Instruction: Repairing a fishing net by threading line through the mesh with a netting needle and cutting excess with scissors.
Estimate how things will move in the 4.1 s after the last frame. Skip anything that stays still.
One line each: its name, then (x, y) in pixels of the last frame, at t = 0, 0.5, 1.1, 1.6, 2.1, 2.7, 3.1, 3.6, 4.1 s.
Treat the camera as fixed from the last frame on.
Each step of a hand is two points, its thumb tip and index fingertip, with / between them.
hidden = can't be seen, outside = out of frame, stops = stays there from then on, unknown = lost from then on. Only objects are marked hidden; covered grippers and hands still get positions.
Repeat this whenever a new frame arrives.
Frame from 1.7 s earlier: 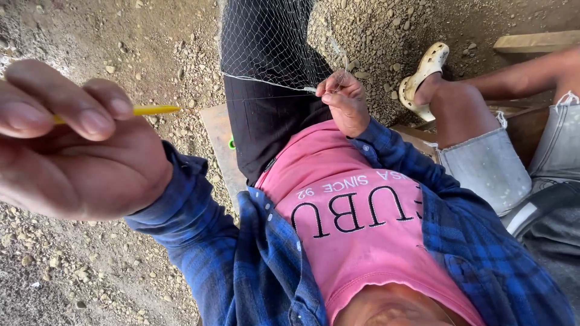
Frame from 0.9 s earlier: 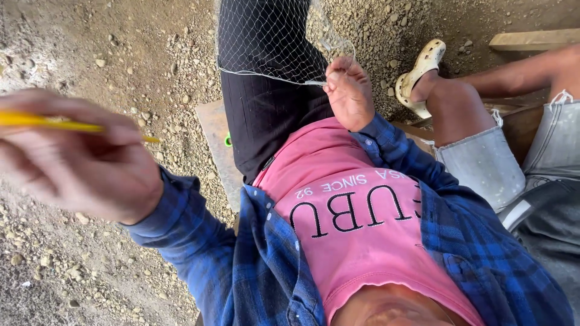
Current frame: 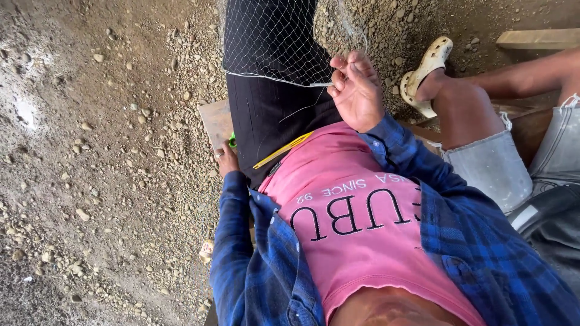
green-handled scissors: (232, 141) (231, 138) (231, 134) hidden (355, 104) (350, 101) stops
left hand: (233, 153)/(229, 144) (231, 158)/(234, 135) (232, 147)/(230, 137) (259, 136)/(249, 110) (323, 135)/(326, 107) (324, 133)/(323, 105) (327, 132)/(323, 107) (314, 129)/(311, 103) (306, 125)/(305, 97)

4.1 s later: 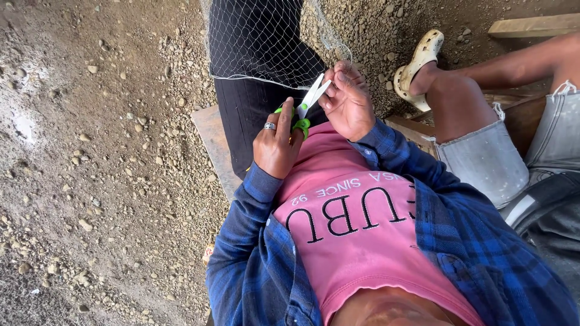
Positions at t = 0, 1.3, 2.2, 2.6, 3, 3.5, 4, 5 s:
green-handled scissors: (303, 107) (294, 111) (284, 93) (296, 94) (301, 93) (206, 87) (213, 130) hidden
fishing net: (266, 43) (269, 41) (267, 40) (268, 39) (268, 39) (265, 40) (261, 43) (242, 45)
left hand: (293, 127)/(290, 100) (286, 131)/(280, 104) (268, 102)/(269, 83) (282, 100)/(286, 80) (284, 98)/(288, 80) (209, 103)/(191, 86) (218, 141)/(212, 134) (227, 91)/(234, 82)
right hand: (336, 76)/(339, 71) (349, 69)/(342, 70) (345, 72)/(339, 73) (345, 72)/(338, 72) (344, 71)/(337, 71) (353, 56)/(351, 55) (348, 49)/(347, 47) (258, 53)/(258, 63)

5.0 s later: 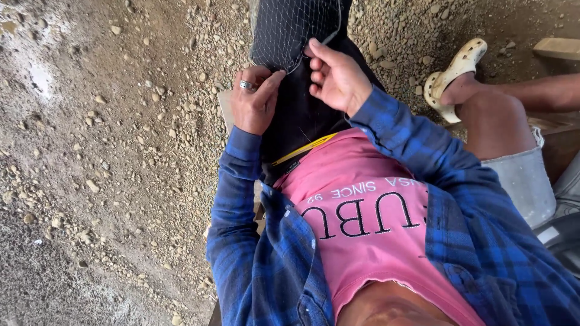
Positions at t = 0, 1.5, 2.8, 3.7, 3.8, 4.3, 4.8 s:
green-handled scissors: hidden (240, 112) (240, 112) (244, 116) (243, 118) (190, 97) (285, 101)
left hand: (273, 79)/(282, 71) (279, 143)/(275, 155) (224, 101)/(225, 99) (243, 132)/(237, 117) (249, 128)/(243, 120) (208, 107)/(192, 92) (269, 110)/(266, 80)
right hand: (312, 42)/(308, 53) (327, 63)/(338, 60) (328, 76)/(338, 73) (336, 70)/(346, 68) (338, 70)/(347, 68) (330, 83)/(342, 73) (323, 84)/(339, 73)

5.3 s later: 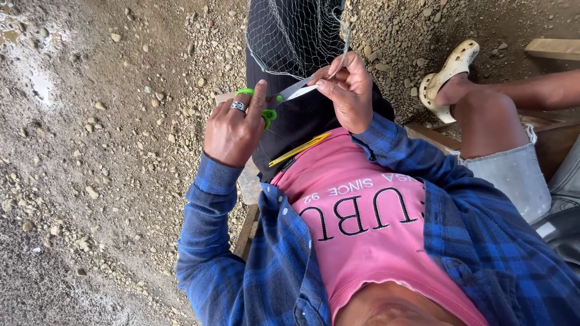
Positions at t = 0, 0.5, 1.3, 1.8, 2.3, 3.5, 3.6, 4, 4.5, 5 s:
green-handled scissors: (278, 99) (278, 103) (282, 101) (287, 104) (294, 104) (240, 127) stops
fishing net: (295, 38) (296, 38) (297, 38) (296, 39) (298, 38) (291, 33) (293, 30) (291, 42) (284, 49) (285, 52)
left hand: (264, 106)/(262, 80) (261, 111)/(261, 86) (263, 115)/(265, 87) (274, 122)/(271, 92) (281, 122)/(279, 94) (266, 84)/(290, 82) (287, 73)/(303, 65) (277, 79)/(279, 80) (283, 148)/(276, 150) (287, 151)/(291, 145)
right hand: (318, 83)/(333, 74) (319, 78)/(335, 72) (317, 81)/(333, 73) (316, 82)/(331, 75) (318, 85)/(330, 79) (327, 70)/(319, 50) (329, 75)/(325, 61) (322, 72)/(321, 66) (303, 91)/(302, 84) (306, 84)/(303, 78)

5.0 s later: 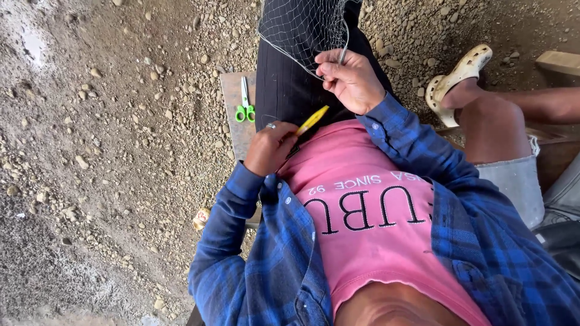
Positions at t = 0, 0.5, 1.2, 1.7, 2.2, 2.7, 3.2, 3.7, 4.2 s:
yellow netting needle: (304, 126) (283, 85) (302, 75) (374, 131) (399, 140) (464, 173) (527, 196) (534, 199) (337, 80)
fishing net: (304, 29) (305, 30) (304, 32) (303, 30) (306, 32) (309, 37) (312, 35) (312, 35) (317, 29)
left hand: (294, 137)/(298, 131) (272, 91)/(273, 88) (276, 79)/(288, 68) (372, 125)/(381, 127) (389, 130)/(404, 133) (449, 165)/(464, 158) (501, 186)/(524, 182) (506, 190)/(528, 183) (308, 97)/(315, 84)
right hand: (322, 67)/(320, 61) (319, 75)/(319, 70) (319, 77)/(320, 70) (321, 72)/(318, 67) (322, 73)/(323, 70) (325, 76)/(326, 71) (328, 73)/(327, 70) (326, 74)/(326, 70) (324, 82)/(322, 81)

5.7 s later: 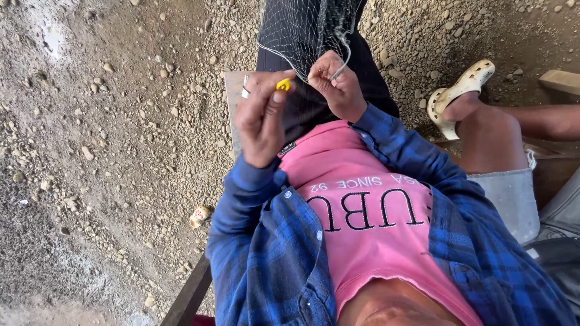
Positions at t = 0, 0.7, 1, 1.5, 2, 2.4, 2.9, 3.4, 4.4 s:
yellow netting needle: (284, 85) (317, 136) (261, 111) (255, 155) (255, 131) (293, 101) (303, 88) (263, 115) (287, 108)
fishing net: (304, 34) (295, 40) (296, 40) (292, 39) (299, 55) (304, 47) (303, 31) (300, 36) (297, 42)
left hand: (280, 94)/(291, 75) (342, 150)/(342, 147) (265, 120)/(263, 97) (275, 157)/(292, 150) (246, 138)/(264, 126) (278, 110)/(291, 100) (293, 100)/(303, 86) (260, 117)/(265, 110) (298, 112)/(308, 105)
right hand: (313, 75)/(312, 79) (306, 89)/(305, 90) (308, 89)/(306, 88) (304, 87)/(303, 84) (313, 110)/(315, 109) (316, 98)/(318, 97) (308, 87)/(312, 85) (314, 84)/(316, 91) (311, 91)/(312, 91)

